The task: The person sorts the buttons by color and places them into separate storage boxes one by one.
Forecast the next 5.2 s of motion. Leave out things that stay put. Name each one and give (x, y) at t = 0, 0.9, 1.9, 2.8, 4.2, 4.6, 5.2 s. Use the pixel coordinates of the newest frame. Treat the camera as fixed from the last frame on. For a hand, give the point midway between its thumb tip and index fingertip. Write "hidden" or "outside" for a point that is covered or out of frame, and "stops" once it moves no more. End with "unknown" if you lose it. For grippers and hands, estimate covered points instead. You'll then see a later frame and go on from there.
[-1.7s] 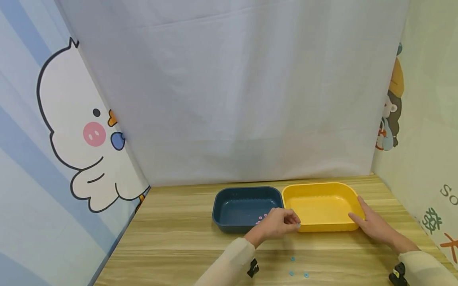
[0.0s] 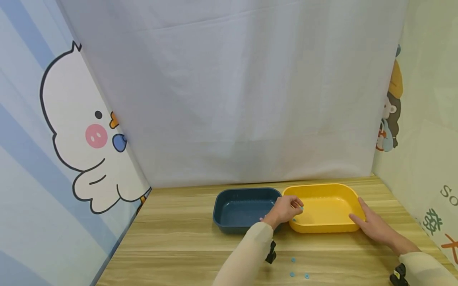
small blue button: (301, 209) hidden (298, 222) stops
small blue button: (292, 274) (292, 274) (292, 274) (292, 275) (292, 261) (294, 244) (298, 224)
left hand: (296, 205) (294, 210) (286, 259) (286, 268) (283, 255) (287, 240) (292, 219)

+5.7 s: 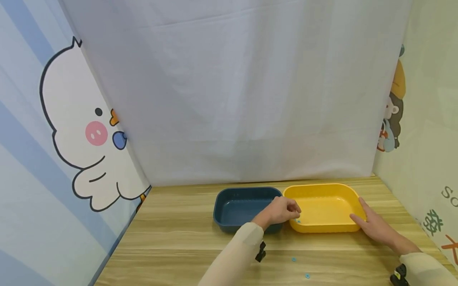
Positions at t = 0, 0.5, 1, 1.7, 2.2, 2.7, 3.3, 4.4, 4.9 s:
left hand: (293, 210) (293, 206) (294, 204) (294, 201) (295, 215) (291, 240) (286, 254) (286, 254) (287, 249)

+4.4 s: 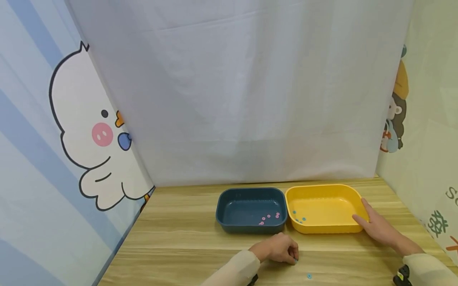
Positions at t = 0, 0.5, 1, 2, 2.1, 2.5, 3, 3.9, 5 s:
small blue button: (296, 261) (296, 255) (304, 233) (304, 204) (303, 204) (301, 203) (301, 202) hidden (296, 213)
left hand: (288, 255) (289, 250) (298, 230) (298, 200) (297, 200) (296, 198) (296, 198) (299, 207) (303, 267)

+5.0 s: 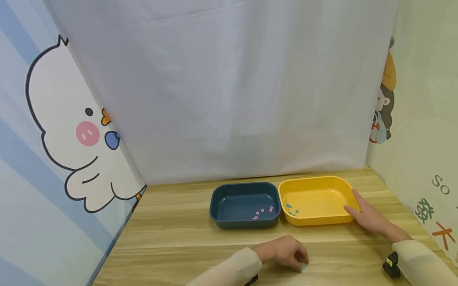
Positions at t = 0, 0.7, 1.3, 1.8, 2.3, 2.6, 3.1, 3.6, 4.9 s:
small blue button: (303, 268) (304, 268) (306, 262) (311, 234) (307, 208) (302, 202) (305, 202) (303, 201) (302, 206)
left hand: (297, 260) (297, 262) (296, 256) (304, 230) (300, 205) (297, 198) (299, 199) (298, 197) (293, 192)

